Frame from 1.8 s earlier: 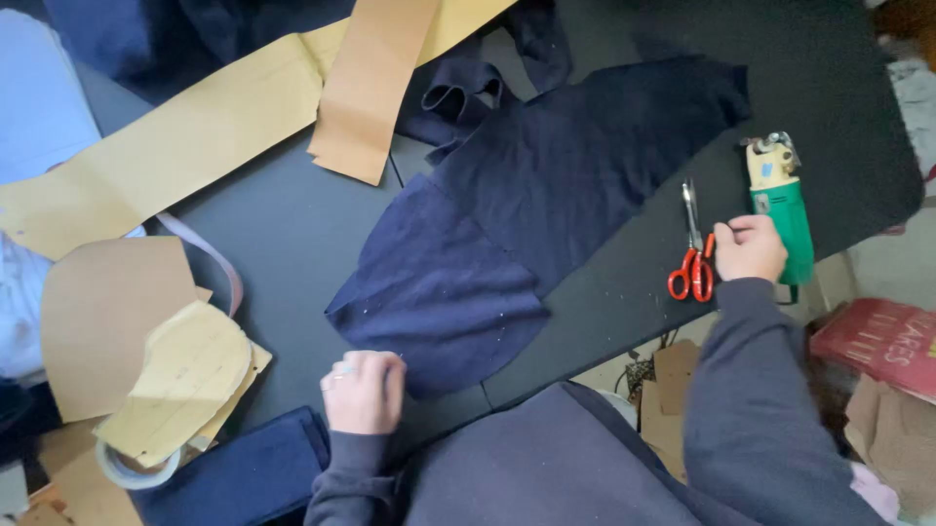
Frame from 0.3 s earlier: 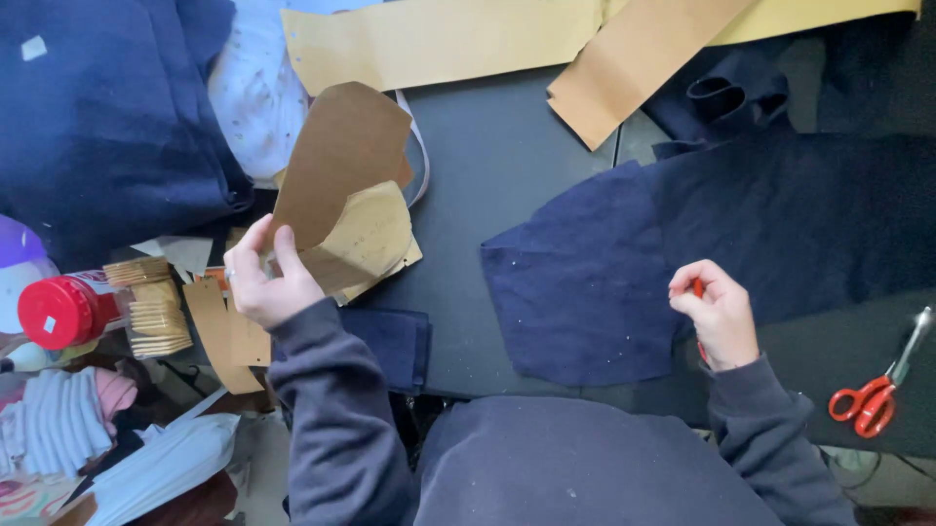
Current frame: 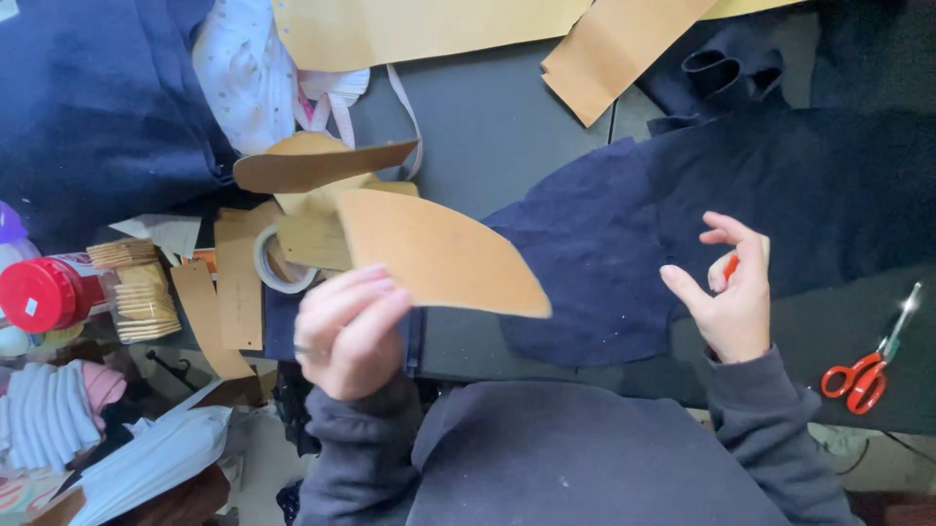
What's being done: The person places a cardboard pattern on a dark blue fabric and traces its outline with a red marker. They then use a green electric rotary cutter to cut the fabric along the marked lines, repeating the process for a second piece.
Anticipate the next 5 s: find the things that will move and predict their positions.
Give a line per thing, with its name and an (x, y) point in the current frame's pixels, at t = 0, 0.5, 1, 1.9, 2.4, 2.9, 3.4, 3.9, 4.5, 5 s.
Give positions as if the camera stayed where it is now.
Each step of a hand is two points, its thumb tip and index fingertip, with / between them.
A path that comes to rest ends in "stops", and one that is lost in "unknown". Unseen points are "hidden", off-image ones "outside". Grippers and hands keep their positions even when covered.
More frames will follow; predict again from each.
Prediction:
red marker: (730, 267) (677, 279) (677, 263) (616, 238) (519, 234) (426, 231) (461, 219) (587, 211) (642, 316) (532, 327)
brown cardboard pattern with rounded corner: (443, 256) (590, 274) (580, 266) (557, 256) stops
pale yellow pattern with handwriting: (329, 222) (347, 238) stops
left hand: (395, 287)/(402, 297) (522, 239)/(521, 229) (510, 259)/(517, 239) (549, 315)/(552, 273) (578, 339)/(570, 302) (563, 316)/(558, 269) (559, 315)/(568, 275) (592, 284)/(592, 267) (598, 276)/(620, 242) (524, 310)/(550, 293)
right hand: (668, 268)/(698, 228) (644, 264)/(648, 249) (635, 253)/(655, 237) (652, 242)/(653, 228) (493, 315)/(495, 308) (471, 218)/(474, 210) (496, 213)/(499, 209) (610, 207)/(615, 205) (646, 302)/(656, 304) (535, 325)/(537, 318)

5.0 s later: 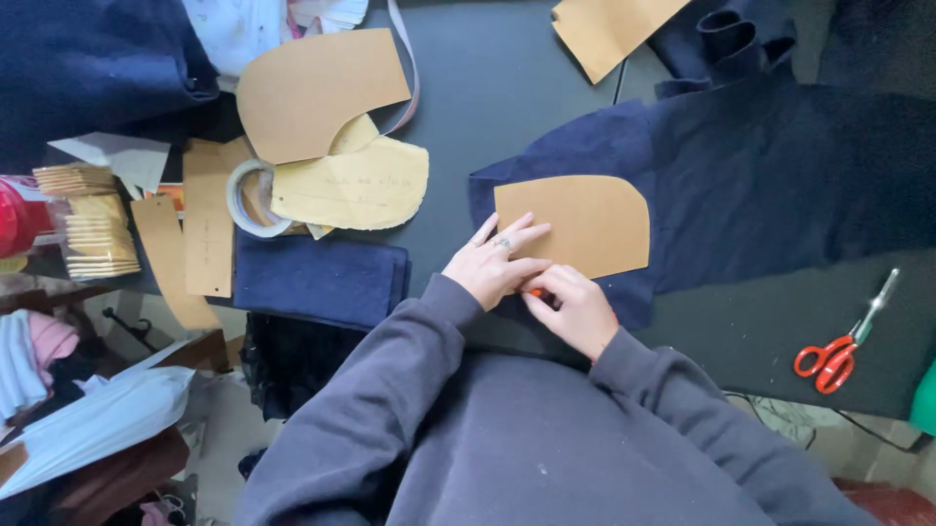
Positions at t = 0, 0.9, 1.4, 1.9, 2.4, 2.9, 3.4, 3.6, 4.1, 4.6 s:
red marker: (537, 292) (776, 324) (770, 316) stops
green electric rotary cutter: (926, 402) hidden hidden (926, 360) (794, 427) (693, 394) (686, 367) (676, 353) (675, 312) (677, 275)
brown cardboard pattern with rounded corner: (573, 228) (569, 236) (436, 183) (434, 33) (604, 8) (617, 33) stops
left hand: (519, 282)/(546, 266) (511, 255)/(499, 200) (371, 214)/(365, 209) (363, 70)/(360, 66) (551, 38)/(506, 35) (608, 319)/(622, 296) (599, 319)/(624, 304) (600, 316)/(624, 303) (603, 313)/(624, 302) (605, 301)/(621, 297)
right hand: (529, 299)/(532, 292) (767, 319)/(771, 321) unknown

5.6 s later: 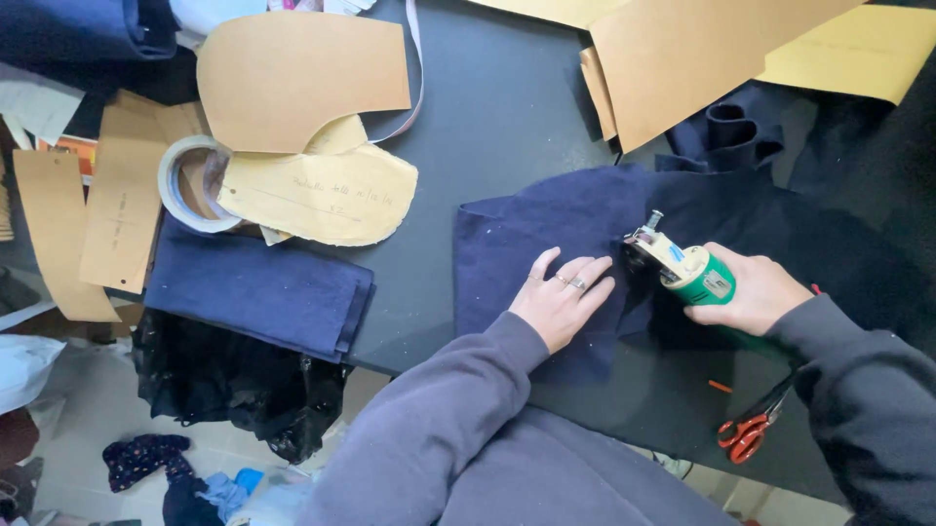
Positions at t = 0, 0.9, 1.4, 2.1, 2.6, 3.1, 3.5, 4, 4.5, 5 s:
green electric rotary cutter: (696, 276) (672, 236) (642, 217) (569, 204) (504, 194) (597, 208) (704, 336) (680, 303) (652, 298) (609, 302)
left hand: (585, 302)/(607, 279) (580, 302)/(603, 272) (579, 296)/(600, 271) (575, 299)/(595, 270) (576, 291)/(593, 261) (578, 289)/(600, 257) (574, 369)/(588, 343) (584, 360)/(593, 330) (584, 359)/(596, 332) (582, 363)/(595, 338)
right hand: (686, 314)/(693, 269) (668, 275)/(665, 226) (650, 254)/(647, 206) (584, 245)/(572, 187) (524, 234)/(509, 180) (599, 268)/(581, 195) (725, 373)/(697, 319) (698, 337)/(673, 285) (675, 332)/(653, 286) (630, 334)/(609, 287)

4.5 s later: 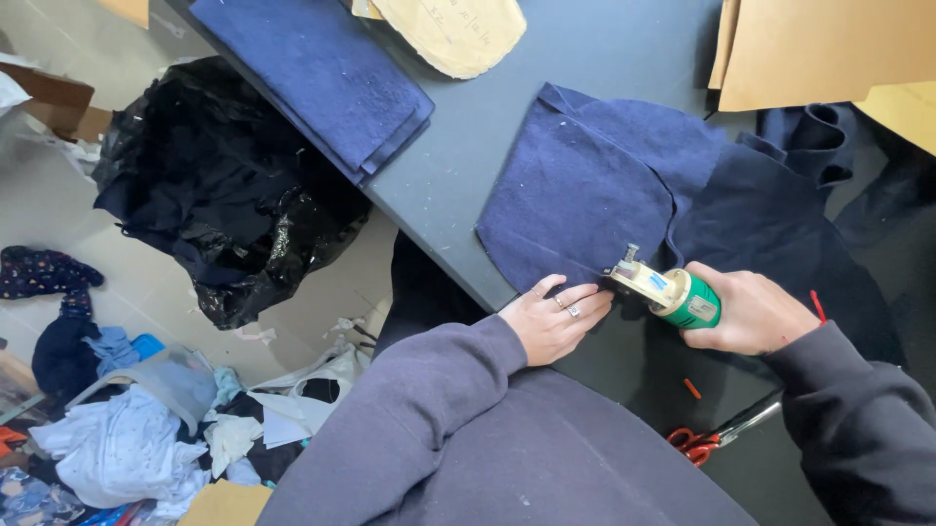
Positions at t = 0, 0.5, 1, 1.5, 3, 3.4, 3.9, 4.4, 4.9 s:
green electric rotary cutter: (677, 295) (638, 278) (598, 258) (557, 235) (492, 342) (492, 332) (498, 315) (515, 283) (536, 244)
left hand: (581, 326)/(609, 303) (576, 330)/(605, 308) (571, 329)/(601, 316) (578, 329)/(607, 309) (504, 208)/(520, 190) (482, 261)/(476, 246) (478, 258)/(486, 233) (476, 257)/(475, 246) (476, 255)/(478, 244)
right hand: (684, 336)/(683, 285) (644, 317)/(645, 265) (604, 300)/(610, 247) (570, 278)/(576, 228) (465, 348)/(505, 332) (461, 330)/(499, 324) (473, 307)/(505, 309) (494, 271)/(520, 276) (520, 226)/(537, 237)

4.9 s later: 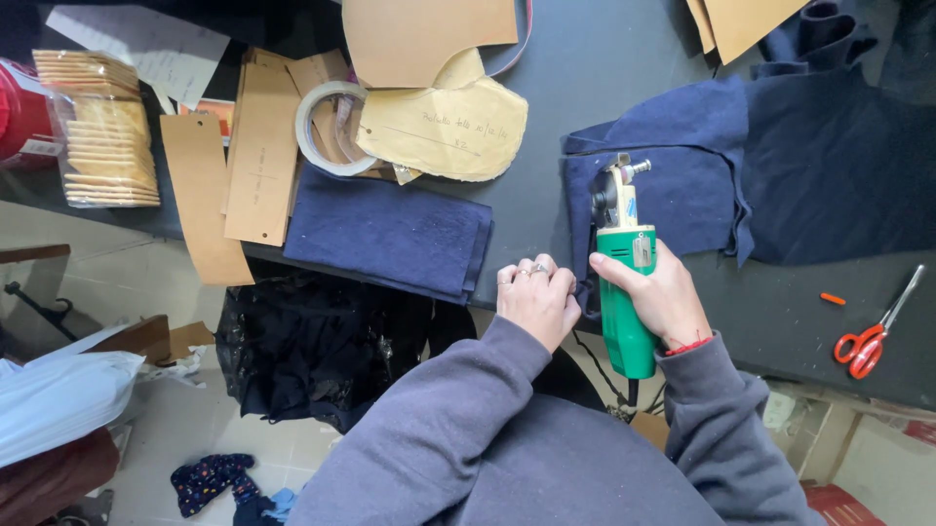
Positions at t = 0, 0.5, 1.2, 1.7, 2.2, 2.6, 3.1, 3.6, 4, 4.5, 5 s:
red marker: (832, 300) (832, 300) (832, 300) (832, 300) (832, 300) (834, 346) (840, 316) (829, 294) (893, 342) (878, 385) (897, 326)
green electric rotary cutter: (624, 266) (627, 216) (778, 352) (861, 365) (930, 375) (933, 389) stops
large dark blue fabric piece: (812, 168) (812, 168) (812, 168) (812, 168) (812, 168) outside outside (929, 213) outside (931, 247) (884, 248)
pocket-shaped dark blue fabric piece: (668, 202) (668, 202) (668, 202) (710, 219) (454, 246) stops
left hand: (569, 294)/(566, 286) (565, 303)/(561, 297) (426, 344)/(423, 334) (642, 218)/(603, 193) (425, 247)/(393, 211) (762, 275)/(721, 233) (615, 278)/(614, 279) (366, 346)/(370, 334) (619, 134)/(595, 64) (758, 286)/(728, 271) (763, 286)/(767, 257)
right hand: (599, 258)/(613, 253) (602, 220)/(617, 209) (771, 379)/(782, 353) (852, 333)/(845, 329) (933, 376)/outside (810, 355)/(832, 348) (823, 330)/(828, 311) (825, 298)/(818, 285) (887, 343)/(885, 339) (869, 376)/(863, 348) (930, 311)/(881, 302)

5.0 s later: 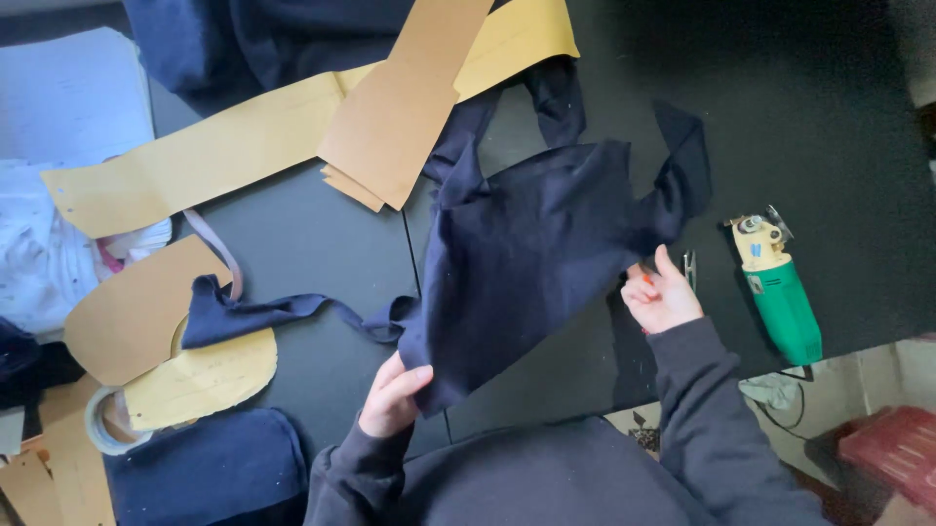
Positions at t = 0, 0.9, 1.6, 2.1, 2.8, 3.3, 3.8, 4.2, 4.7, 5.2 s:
red marker: (646, 276) hidden (495, 401) (518, 391) (533, 359) (526, 356) (508, 359) (533, 350) hidden hidden
brown cardboard pattern with curved notch: (139, 307) (139, 307) (139, 307) (139, 307) (139, 307) (139, 307) (139, 307) (139, 307) (79, 310) (69, 328)
large dark blue fabric piece: (526, 263) (532, 322) (453, 333) (446, 335) (454, 334) (441, 335) (427, 344) stops
left hand: (423, 369)/(442, 330) (408, 422)/(398, 421) (340, 369)/(374, 352) (322, 442)/(326, 433) (433, 307)/(418, 296) (426, 332)/(419, 300) (399, 371)/(365, 335) (99, 387)/(20, 406) (14, 382)/(2, 390) (1, 411)/outside
right hand: (664, 246)/(634, 259) (731, 322)/(735, 329) (488, 404)/(475, 380) (516, 396)/(518, 374) (521, 348)/(525, 305) (517, 344)/(526, 297) (507, 370)/(512, 294) (527, 336)/(533, 300) (534, 328)/(521, 321) (533, 329)/(520, 322)

